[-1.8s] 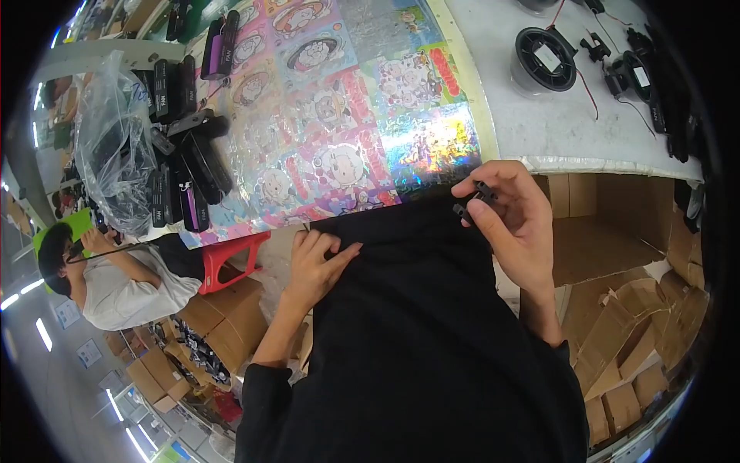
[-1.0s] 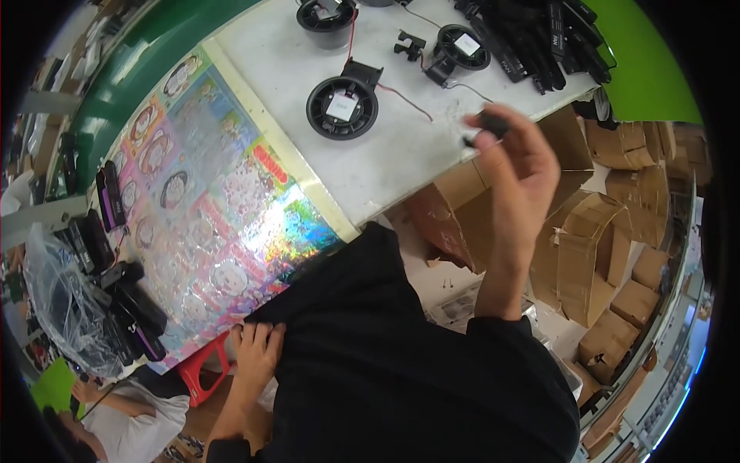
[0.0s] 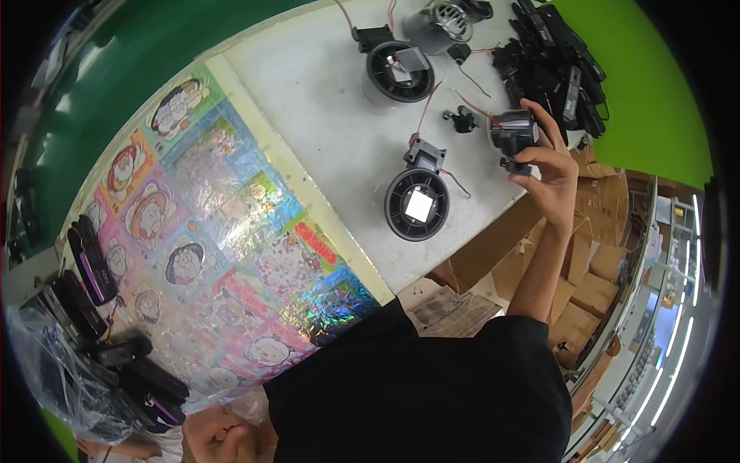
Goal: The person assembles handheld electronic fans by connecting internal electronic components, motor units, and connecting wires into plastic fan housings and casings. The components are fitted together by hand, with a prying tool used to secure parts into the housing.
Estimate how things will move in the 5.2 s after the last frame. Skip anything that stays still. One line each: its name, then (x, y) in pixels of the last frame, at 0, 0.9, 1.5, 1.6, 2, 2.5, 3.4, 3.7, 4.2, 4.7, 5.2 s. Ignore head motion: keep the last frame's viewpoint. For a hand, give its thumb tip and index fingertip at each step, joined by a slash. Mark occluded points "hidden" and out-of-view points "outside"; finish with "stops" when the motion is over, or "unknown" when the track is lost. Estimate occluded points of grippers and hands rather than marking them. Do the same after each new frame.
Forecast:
small black hinge bracket: (516, 166) (264, 430) (206, 321) (213, 326) (237, 365) (260, 365) (488, 129) (501, 129) (501, 129) (501, 129) (389, 213)
round black fan head with wires: (513, 130) (176, 369) (202, 358) (204, 354) (220, 372) (268, 365) (523, 152) (537, 159) (537, 159) (537, 159) (580, 169)
black handle casing with red wire: hidden hidden hidden hidden hidden hidden outside outside outside (292, 342) (262, 325)
left hand: (240, 422)/(236, 422) (151, 405)/(150, 295) (210, 353)/(207, 291) (196, 351)/(202, 317) (237, 399)/(216, 351) (263, 408)/(242, 344) (199, 330)/(205, 307) (173, 326)/(180, 307) (162, 331)/(169, 313) (237, 321)/(307, 278) (216, 309)/(255, 254)
right hand: (512, 178)/(517, 157) (305, 423)/(278, 351) (221, 332)/(184, 299) (218, 350)/(189, 299) (254, 381)/(204, 320) (293, 378)/(243, 315) (511, 151)/(520, 131) outside outside (424, 279)/(412, 223) (566, 181)/(576, 142)

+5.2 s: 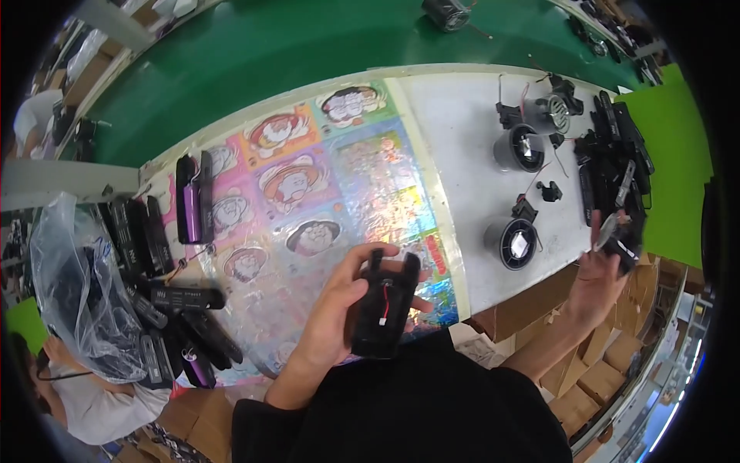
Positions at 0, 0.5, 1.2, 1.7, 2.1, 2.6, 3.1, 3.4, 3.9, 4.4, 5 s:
small black hinge bracket: (502, 241) (331, 316) (304, 290) (299, 203) hidden hidden hidden hidden hidden hidden hidden
round black fan head with wires: (619, 240) (372, 282) (297, 240) (291, 131) (281, 45) (278, 3) outside stops
black handle casing with red wire: (384, 306) (334, 342) (306, 320) (319, 281) (347, 15) (308, 44) (294, 30) stops
grey fan head with wires: (446, 13) (446, 13) (446, 13) (446, 13) (446, 13) (381, 9) (618, 184) (568, 187) hidden hidden hidden
clear plastic bag of parts: (83, 295) (83, 295) (83, 295) (83, 295) (83, 295) (83, 295) (83, 295) (89, 305) (93, 316) (95, 336) (108, 346)
black handle casing shell: hidden hidden hidden hidden hidden hidden (168, 341) (168, 341) (168, 341) (171, 346) (181, 374)
left hand: (360, 280)/(390, 248) (326, 325)/(357, 277) (297, 295)/(291, 256) (292, 242)/(265, 206) outside (289, 22)/(277, 30) (136, 341)/(98, 329) (107, 327)/(103, 327) (83, 333)/(79, 331) (103, 343)/(93, 342) (191, 400)/(148, 388)
right hand: (608, 247)/(619, 219) (361, 299)/(344, 230) (322, 332)/(325, 221) (312, 235)/(306, 199) outside (382, 4)/outside (625, 194)/(628, 161) (572, 197)/(573, 167) (318, 333)/(227, 330) (153, 339)/(152, 337) (166, 369)/(151, 378)

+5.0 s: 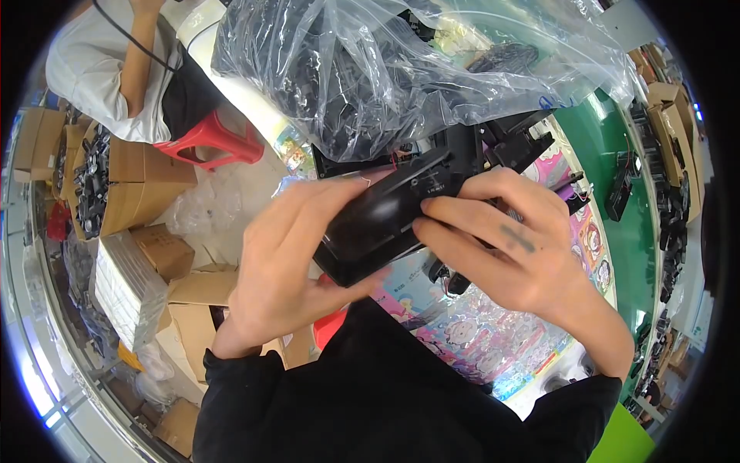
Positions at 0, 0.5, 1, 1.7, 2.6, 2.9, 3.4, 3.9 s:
black handle casing shell: (382, 220) (270, 199) (280, 214) (518, 318) (513, 326) stops
black handle casing shell with FAN label: (385, 196) (391, 206) (454, 204) (562, 286) stops
black handle casing shell: hidden (369, 167) (369, 167) (369, 167) (359, 178) (339, 175) (290, 179) (274, 178)
left hand: (375, 264)/(369, 182) (279, 231)/(241, 192) (286, 246)/(250, 202) (498, 343)/(520, 315) (344, 206)/(307, 168) (330, 204)/(292, 170) (283, 207)/(245, 181) (270, 208)/(237, 186)
right hand: (458, 232)/(449, 215) (449, 209)/(437, 182) (511, 256)/(511, 239) (591, 311)/(598, 303) (442, 175)/(434, 166) (432, 164)/(426, 155) (429, 166)/(429, 138) (429, 164)/(430, 136)

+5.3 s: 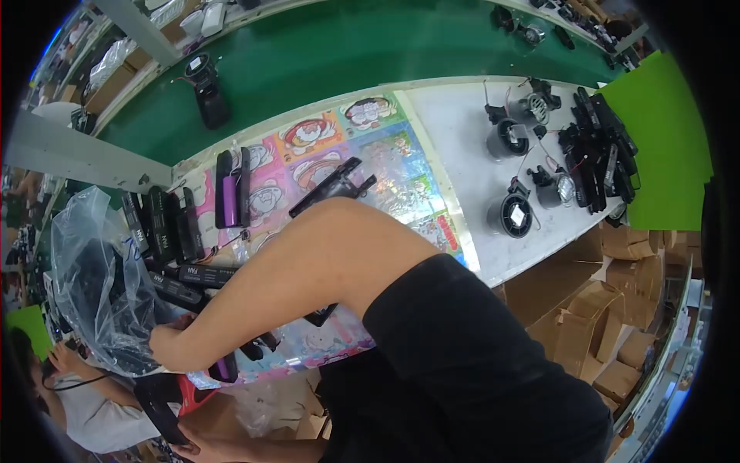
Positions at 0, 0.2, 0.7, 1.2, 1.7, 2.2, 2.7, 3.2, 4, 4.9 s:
black handle casing shell: (320, 314) (320, 314) (320, 314) (320, 314) (320, 314) (320, 314) (332, 271) (344, 302) (344, 295) (345, 291)
black handle casing shell: (162, 411) (162, 435) (411, 263) (424, 248) (418, 251) (423, 253) (414, 256) stops
small switch with red wire: hidden hidden (425, 144) (427, 152) (437, 155) stops
small switch with red wire and white plug: hidden hidden hidden (430, 145) (433, 140) (438, 140) (443, 192) (377, 312) (344, 290) (336, 283)
left hand: (186, 436)/(169, 422) (181, 447)/(168, 449) (410, 296)/(378, 283) (414, 278)/(390, 248) (417, 282)/(395, 248) (412, 284)/(389, 252) (348, 280)/(313, 254) (387, 323)/(349, 268) (294, 308)/(331, 257) (310, 304)/(329, 256)
right hand: (191, 352)/(181, 349) (181, 367)/(176, 364) (427, 147)/(429, 136) (450, 152)/(449, 142) (452, 258)/(457, 251) (459, 136)/(459, 132) (447, 194)/(449, 188) (386, 310)/(382, 300) (387, 302)/(353, 286) (378, 305)/(347, 275)

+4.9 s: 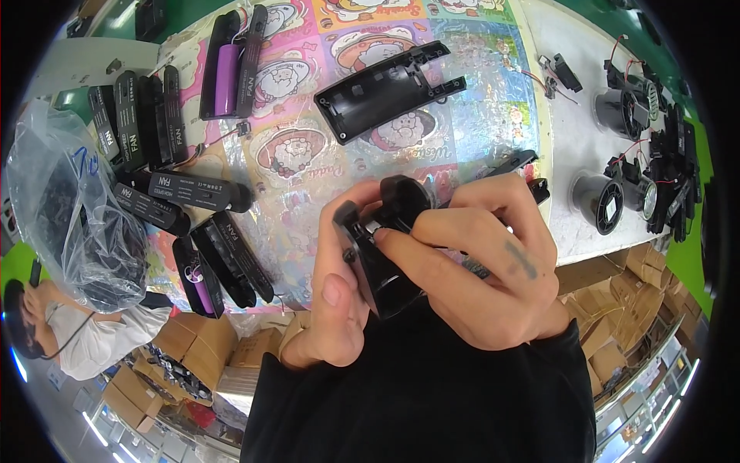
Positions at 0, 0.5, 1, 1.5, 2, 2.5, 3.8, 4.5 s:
black handle casing shell: (387, 249) (388, 248) (383, 241) (343, 225) (404, 224) (390, 258) (404, 250) outside
round black fan head with wires: (598, 203) (598, 203) (598, 203) (601, 200) (683, 273) (578, 175) (420, 119) outside
small switch with red wire and white plug: (373, 229) (382, 224) (373, 219) (387, 210) (405, 199) (395, 222) hidden hidden
left hand: (330, 285)/(368, 178) (343, 246)/(380, 181) (328, 224)/(361, 170) (282, 202)/(329, 142) (365, 197)/(407, 140) (359, 224)/(385, 159) (388, 201)/(383, 150) outside
right hand: (429, 277)/(401, 232) (433, 256)/(414, 221) (460, 241)/(505, 184) (583, 198)/(592, 198) (675, 318)/(688, 223) (569, 220)/(517, 44) (418, 217)/(408, 46) unknown

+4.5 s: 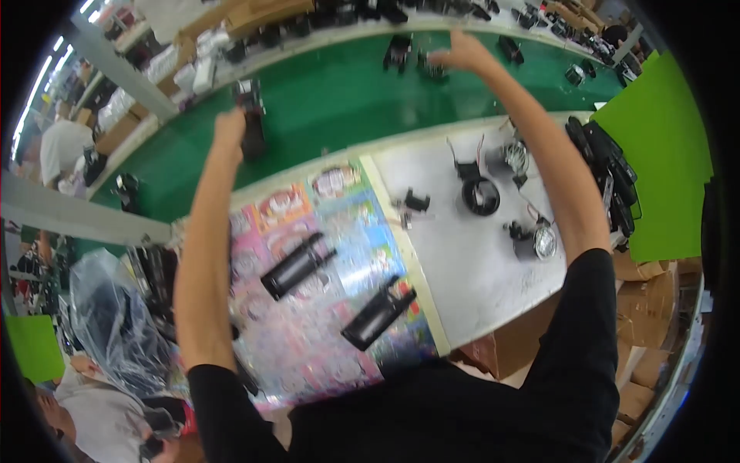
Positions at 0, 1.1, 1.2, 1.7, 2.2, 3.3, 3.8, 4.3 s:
black handle casing shell: (251, 133) (169, 210) stops
round black fan head with wires: (247, 95) (152, 179) stops
grey fan head with wires: (432, 64) (321, 407) (332, 408) (318, 422) (325, 404) (227, 359) (198, 351) (200, 349)
black fan with head and open handle: hidden (168, 422) (168, 422) (182, 428) (146, 394) (193, 305) (182, 343) (198, 344)
left hand: (255, 103)/(262, 109) (277, 440)/(267, 405) (287, 443)/(275, 410) (278, 459)/(267, 414) (294, 439)/(279, 398) (190, 402)/(178, 338) (157, 390)/(158, 329) (161, 375)/(170, 321)
right hand: (436, 58)/(456, 35) (132, 327)/(132, 327) (131, 338)/(131, 330) (188, 431)/(181, 402) (188, 410)/(152, 374) (212, 343)/(218, 327) (269, 342)/(217, 273) (254, 304)/(239, 301)

